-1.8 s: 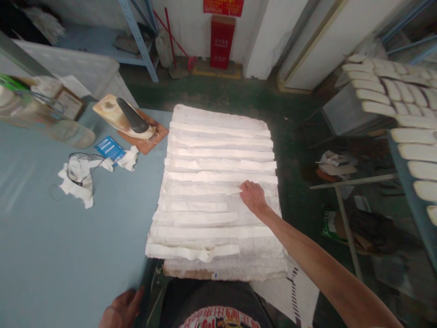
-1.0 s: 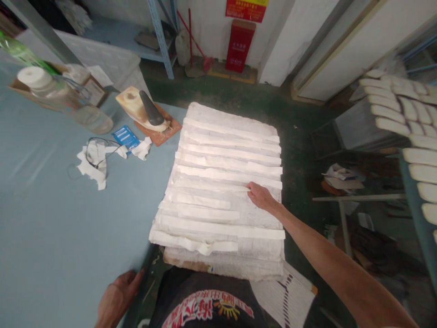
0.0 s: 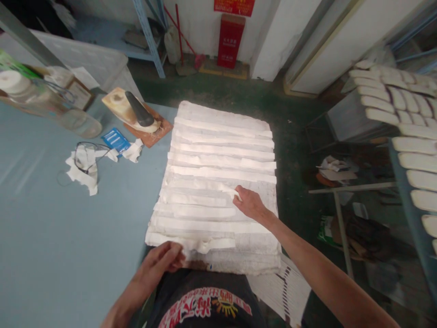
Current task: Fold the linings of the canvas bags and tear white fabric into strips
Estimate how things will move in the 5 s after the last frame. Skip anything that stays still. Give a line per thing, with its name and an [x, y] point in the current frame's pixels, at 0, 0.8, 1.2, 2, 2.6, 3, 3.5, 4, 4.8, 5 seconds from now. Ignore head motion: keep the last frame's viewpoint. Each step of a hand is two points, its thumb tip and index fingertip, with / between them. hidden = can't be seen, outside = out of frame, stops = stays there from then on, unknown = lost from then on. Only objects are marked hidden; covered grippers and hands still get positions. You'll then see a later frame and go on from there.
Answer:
wide white fabric strip: [208, 186] [218, 195] [218, 208] [213, 209] [211, 211] [211, 213] [220, 221] [218, 190] [205, 186] [205, 186]
left hand: [181, 248]/[181, 256] [216, 194]/[224, 194] [221, 199]/[222, 200] [217, 208]/[221, 210] [215, 210]/[219, 211] [214, 213]/[219, 213] [223, 219]/[233, 223] [208, 228]/[213, 229] [200, 212]/[200, 204] [202, 210]/[201, 203]
right hand: [233, 198]/[236, 194] [235, 210]/[232, 208] [233, 233]/[225, 220] [217, 194]/[218, 189] [224, 191]/[224, 188] [225, 196]/[224, 199] [210, 204]/[215, 213] [213, 187]/[217, 193] [205, 187]/[219, 190] [205, 186]/[218, 191]

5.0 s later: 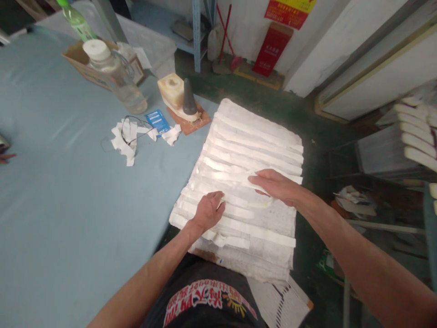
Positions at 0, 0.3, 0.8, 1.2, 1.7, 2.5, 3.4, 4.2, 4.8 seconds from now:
wide white fabric strip: [244, 180] [243, 189] [235, 198] [236, 194] [238, 196] [233, 202] [254, 179] [232, 166] [160, 134]
left hand: [228, 203]/[226, 197] [225, 195]/[225, 196] [217, 175]/[217, 178] [233, 169]/[229, 167] [230, 171]/[228, 167] [231, 160]/[230, 157] [231, 192]/[231, 188] [238, 198]/[234, 187] [238, 182]/[238, 178]
right hand: [245, 180]/[257, 188] [250, 195]/[260, 208] [242, 213]/[243, 220] [243, 209]/[242, 214] [243, 209]/[243, 213] [241, 218]/[239, 222] [254, 176]/[262, 192] [222, 157]/[234, 169] [158, 127]/[174, 151]

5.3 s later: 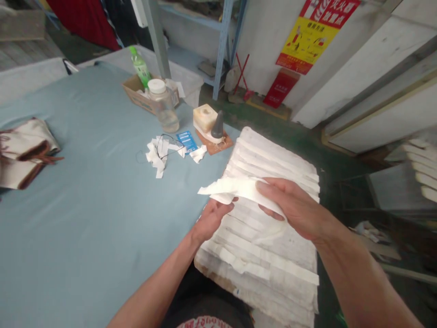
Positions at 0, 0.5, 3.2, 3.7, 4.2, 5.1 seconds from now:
wide white fabric strip: [247, 189] [224, 268] outside hidden hidden hidden
left hand: [236, 205]/[237, 198] [185, 257]/[196, 235] outside unknown
right hand: [253, 184]/[257, 206] [237, 280]/[246, 296] outside unknown

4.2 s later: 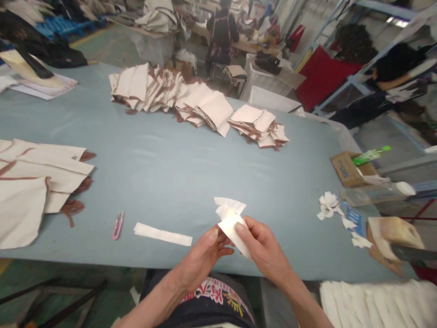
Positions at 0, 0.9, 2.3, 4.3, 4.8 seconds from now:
wide white fabric strip: [234, 223] [275, 261] [233, 254] [224, 211] [223, 225]
left hand: [220, 232]/[237, 229] [268, 238]/[263, 247] [225, 217]/[224, 240] [45, 269]/[42, 278] [55, 272]/[54, 271]
right hand: [234, 224]/[236, 240] [285, 269]/[299, 278] [246, 254]/[258, 264] [230, 212]/[232, 231] [224, 228]/[229, 238]

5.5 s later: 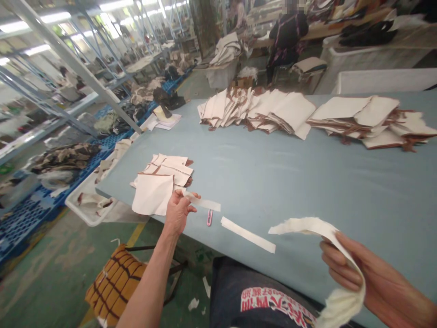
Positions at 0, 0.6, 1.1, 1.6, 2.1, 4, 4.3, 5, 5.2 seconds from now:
wide white fabric strip: [328, 231] [323, 234] [330, 240] [334, 208] [343, 228] [369, 247] [381, 249] [391, 265] [400, 284]
narrow white fabric strip: [203, 202] [198, 212] stops
left hand: [191, 196]/[185, 195] [196, 185]/[193, 176] [246, 216]/[247, 218] [304, 212]/[311, 208] [339, 240]/[327, 247] [403, 277]/[384, 289] [409, 267]/[410, 286] [402, 290]/[396, 312] [407, 299]/[401, 320]
right hand: [329, 235]/[333, 258] [326, 238]/[333, 262] [339, 221]/[307, 233] [408, 243]/[321, 207] [343, 252]/[338, 230] [375, 228]/[363, 250] unknown

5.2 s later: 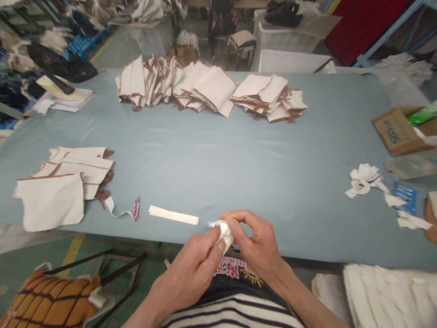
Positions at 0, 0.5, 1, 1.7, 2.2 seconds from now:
wide white fabric strip: [224, 232] [223, 231] [228, 229] [239, 219] [245, 220]
left hand: [222, 242]/[222, 257] [221, 245]/[231, 244] [226, 247]/[228, 257] [226, 252]/[232, 262] [231, 267]/[238, 280]
right hand: [230, 220]/[223, 226] [229, 240]/[219, 225] [229, 223]/[223, 229] [234, 190]/[236, 199] [244, 170]/[245, 181]

